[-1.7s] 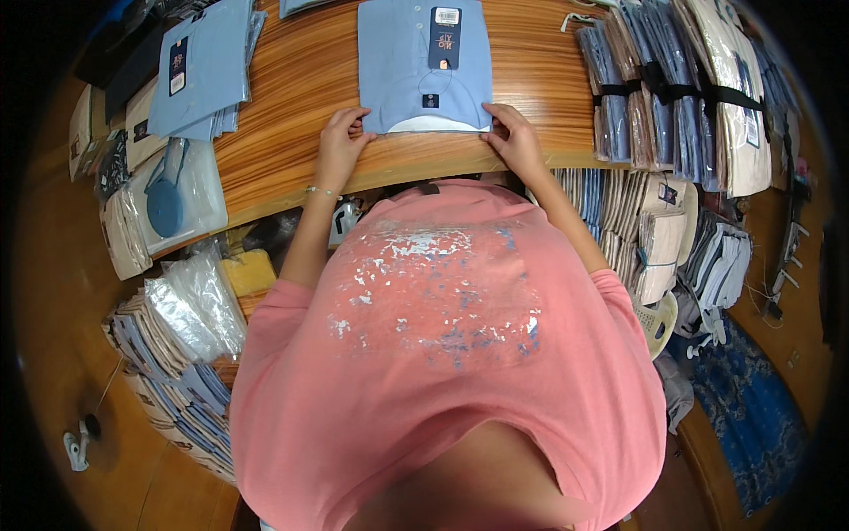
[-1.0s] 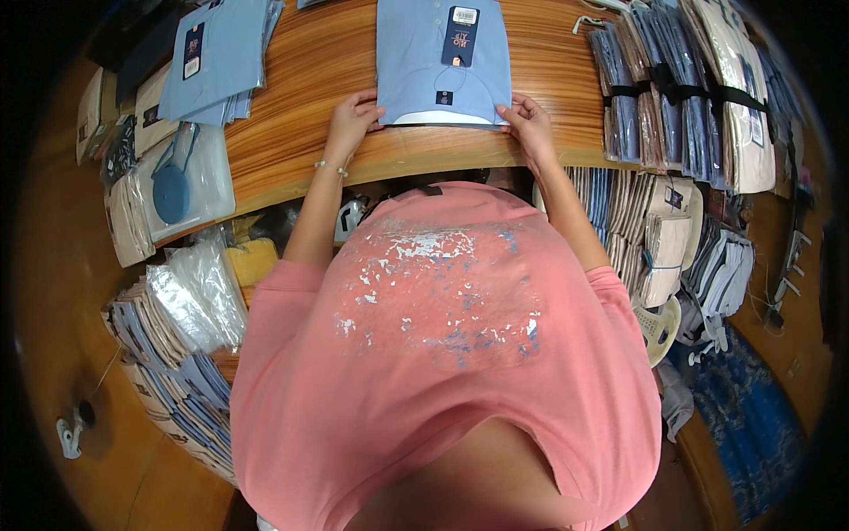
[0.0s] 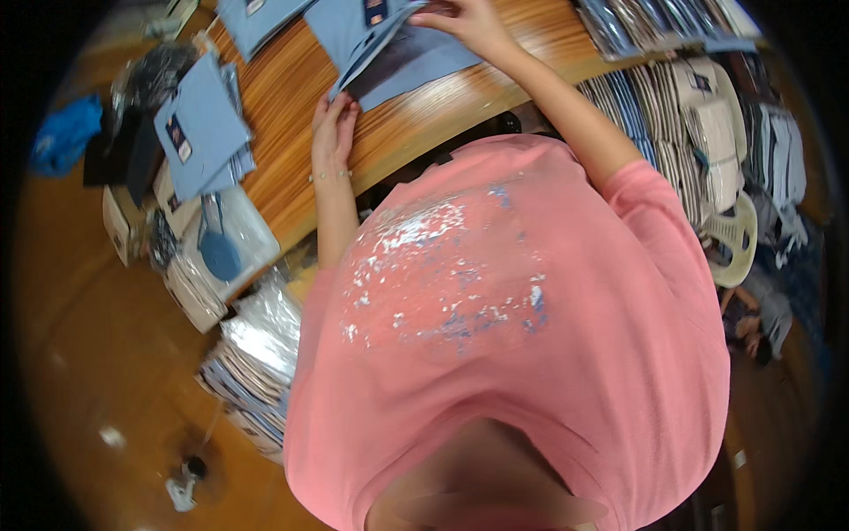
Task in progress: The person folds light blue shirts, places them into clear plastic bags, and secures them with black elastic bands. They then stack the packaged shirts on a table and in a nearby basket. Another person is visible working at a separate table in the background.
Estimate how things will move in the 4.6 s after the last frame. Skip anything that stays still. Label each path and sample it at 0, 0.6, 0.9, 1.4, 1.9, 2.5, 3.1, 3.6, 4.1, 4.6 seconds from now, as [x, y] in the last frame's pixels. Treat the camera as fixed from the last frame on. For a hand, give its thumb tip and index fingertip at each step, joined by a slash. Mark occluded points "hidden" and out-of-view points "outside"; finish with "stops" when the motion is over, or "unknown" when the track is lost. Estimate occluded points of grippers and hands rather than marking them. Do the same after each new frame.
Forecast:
folded light blue shirt with tag: [385, 33] [392, 27] [399, 31] [407, 41] [436, 73] [432, 74] [422, 67] [411, 50] [410, 48] [429, 48]
left hand: [344, 94]/[341, 85] [370, 104]/[362, 99] [375, 109]/[367, 101] [370, 111]/[359, 109] [396, 139]/[384, 126] [405, 156]/[399, 151] [400, 137]/[385, 127] [452, 120]/[450, 89] [369, 89]/[356, 81] [322, 126]/[304, 130]
right hand: [416, 20]/outside [460, 53]/[465, 47] [470, 66]/[471, 55] [491, 76]/[490, 70] [509, 96]/[515, 87] [516, 115]/[521, 114] [509, 96]/[509, 78] [496, 79]/[498, 52] [494, 57]/[484, 31] [496, 39]/[492, 10]

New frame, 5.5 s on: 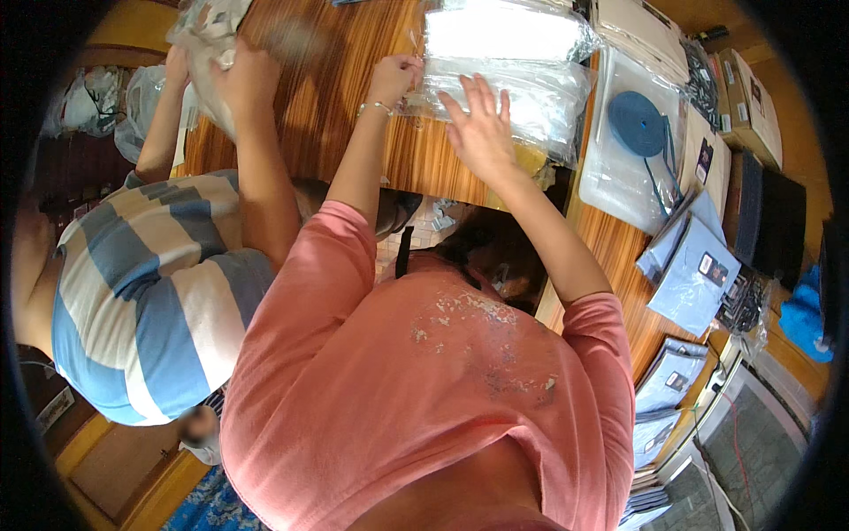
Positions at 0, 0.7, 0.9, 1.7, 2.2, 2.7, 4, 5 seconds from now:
clear plastic bag: hidden [504, 104] [501, 103] [503, 97] [483, 78] [554, 66] [656, 438] [620, 395]
left hand: [420, 66]/[420, 64] [430, 78]/[432, 80] [429, 73]/[428, 77] [409, 47]/[410, 54] [380, 19]/[379, 30] outside [673, 433]/[668, 422] [608, 365]/[612, 363]
right hand: [453, 124]/[445, 95] [453, 114]/[436, 78] [456, 113]/[430, 80] [460, 119]/[449, 90] [449, 112]/[437, 88] [600, 97]/[582, 81] [646, 469]/[646, 463] [579, 414]/[579, 410]

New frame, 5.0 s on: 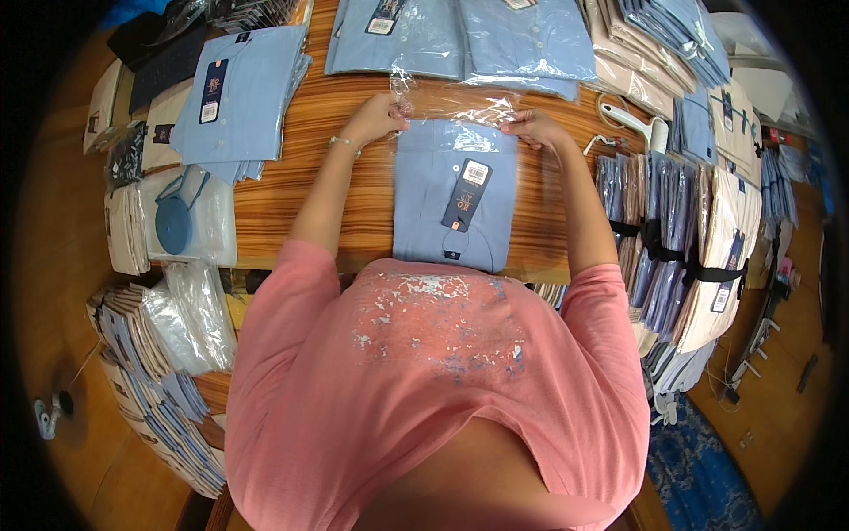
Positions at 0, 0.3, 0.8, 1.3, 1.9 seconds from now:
clear plastic bag: [456, 80] [465, 92] [455, 157] [456, 186] [444, 181]
left hand: [408, 124]/[409, 114] [419, 131]/[416, 124] [405, 215]/[409, 208] [402, 254]/[407, 247] [385, 231]/[374, 201]
right hand: [501, 131]/[500, 129] [515, 141]/[514, 141] [507, 222]/[507, 221] [495, 265]/[500, 269] [497, 255]/[501, 266]

